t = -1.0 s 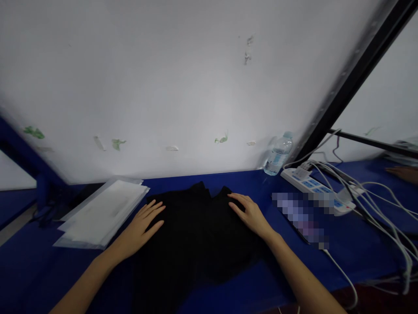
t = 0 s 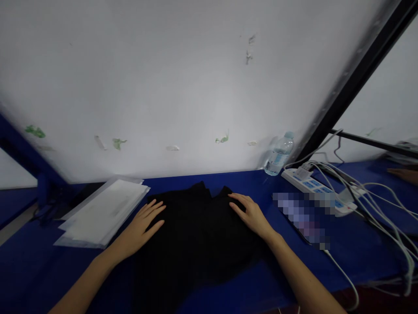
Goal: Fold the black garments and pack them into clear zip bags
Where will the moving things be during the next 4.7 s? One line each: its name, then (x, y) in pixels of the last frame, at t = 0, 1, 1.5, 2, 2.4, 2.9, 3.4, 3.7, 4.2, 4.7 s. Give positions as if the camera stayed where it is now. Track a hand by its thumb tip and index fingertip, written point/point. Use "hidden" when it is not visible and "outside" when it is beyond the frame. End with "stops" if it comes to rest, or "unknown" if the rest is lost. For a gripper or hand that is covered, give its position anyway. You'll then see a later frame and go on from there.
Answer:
left hand: (162, 222)/(167, 206) (163, 222)/(168, 207) (145, 204)/(147, 199) (146, 237)/(152, 234) (154, 243)/(163, 221) unknown
right hand: (232, 203)/(227, 195) (232, 203)/(228, 196) (197, 191)/(195, 182) (211, 209)/(205, 207) (222, 184)/(220, 184) (248, 234)/(243, 226) (254, 225)/(249, 226) (233, 194)/(235, 195) (252, 196)/(252, 201) (223, 197)/(225, 199)

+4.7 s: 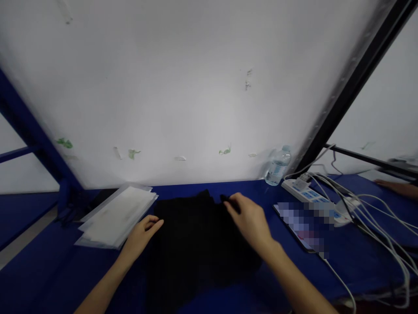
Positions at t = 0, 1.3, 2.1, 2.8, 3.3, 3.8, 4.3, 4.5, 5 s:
black garment: (196, 240) (176, 247) (183, 244) (184, 244) (189, 247) (190, 241) (194, 236) (192, 235) (187, 226)
clear zip bag: (119, 215) (119, 215) (121, 215) (150, 210) (181, 217) stops
left hand: (163, 218)/(162, 222) (166, 224)/(164, 228) (138, 215)/(134, 214) (154, 216)/(153, 220) (187, 236)/(190, 240) (181, 227)/(184, 233) (189, 235)/(190, 241) (186, 233)/(188, 239) (185, 233)/(189, 239)
right hand: (228, 204)/(229, 206) (175, 244)/(177, 223) (189, 224)/(200, 217) (187, 230)/(191, 218) (195, 236)/(188, 226) (202, 238)/(191, 236) (202, 221)/(199, 232) (206, 223)/(200, 229) (188, 228)/(195, 232)

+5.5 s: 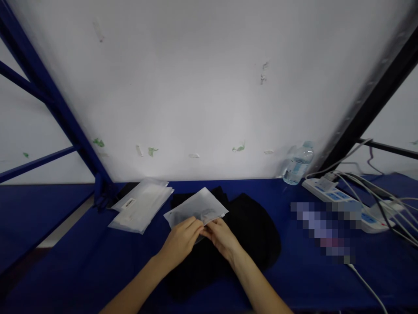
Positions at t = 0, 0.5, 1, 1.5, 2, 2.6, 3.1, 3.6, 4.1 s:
black garment: (200, 216) (200, 216) (197, 216) (197, 218) (197, 218) (197, 220) (197, 218) (252, 184) (253, 184)
clear zip bag: (197, 210) (198, 214) (195, 215) (196, 217) (198, 217) (197, 220) (196, 218) (253, 185) (255, 186)
left hand: (201, 227)/(204, 232) (206, 227)/(213, 212) (222, 227)/(221, 220) (221, 221)/(224, 225) (183, 247)/(183, 254) (192, 229)/(200, 212) (191, 234)/(196, 213) (181, 242)/(191, 225) (171, 200)/(172, 201)
right hand: (201, 219)/(201, 222) (232, 210)/(229, 209) (227, 210)/(228, 214) (226, 213)/(227, 218) (227, 212)/(229, 219) (211, 205)/(218, 208) (216, 205)/(218, 209) (272, 180)/(274, 181) (217, 194)/(216, 195)

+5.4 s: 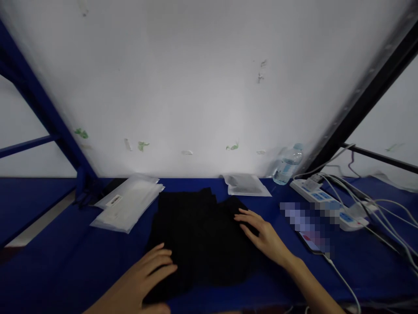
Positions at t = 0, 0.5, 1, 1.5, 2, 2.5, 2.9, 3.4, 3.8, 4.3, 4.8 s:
black garment: (199, 240) (200, 239) (201, 238) (201, 238) (202, 239) (200, 239) (183, 240) (187, 242) (186, 239) (172, 246) (181, 235)
left hand: (162, 302)/(178, 265) (146, 280)/(156, 273) (163, 209)/(161, 211) (163, 211)/(162, 212) (164, 212)/(163, 213) (161, 210)/(162, 221) (160, 210)/(161, 221) (163, 213)/(164, 220) (166, 213)/(166, 222) (165, 213)/(167, 222) (168, 224)/(169, 223)
right hand: (244, 227)/(236, 222) (254, 262)/(248, 259) (239, 203)/(242, 207) (253, 207)/(256, 211) (250, 214)/(255, 218) (244, 200)/(246, 202) (194, 226)/(192, 221) (218, 209)/(222, 212) (212, 206)/(217, 207) (148, 270)/(157, 237) (188, 217)/(193, 213)

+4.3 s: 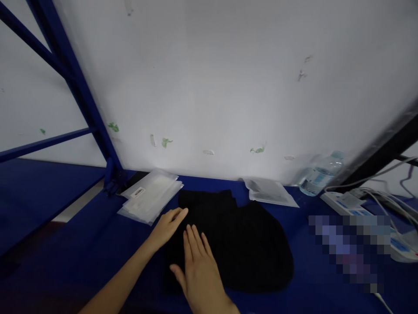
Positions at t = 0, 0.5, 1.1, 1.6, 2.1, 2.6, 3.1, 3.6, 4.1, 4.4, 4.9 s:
black garment: (193, 244) (202, 235) (202, 235) (214, 237) (225, 252) (215, 244) (220, 238) (220, 232) (211, 219) stops
clear zip bag with barcode label: (152, 195) (152, 195) (151, 195) (183, 201) (204, 222) (208, 218) (203, 217) (207, 218) stops
left hand: (187, 210)/(188, 219) (190, 222)/(189, 220) (168, 188)/(163, 189) (187, 200)/(186, 205) (215, 234)/(218, 238) (210, 222)/(209, 230) (217, 232)/(216, 239) (209, 235)/(212, 241) (211, 238)/(216, 242) (210, 252)/(218, 250) (239, 234)/(238, 232)
right hand: (171, 265)/(180, 234) (211, 218)/(214, 214) (205, 224)/(210, 222) (220, 224)/(216, 216) (227, 240)/(217, 229) (227, 238)/(222, 234) (225, 218)/(221, 226) (222, 244)/(223, 248) (214, 230)/(209, 224) (253, 220)/(249, 223) (242, 216)/(245, 228)

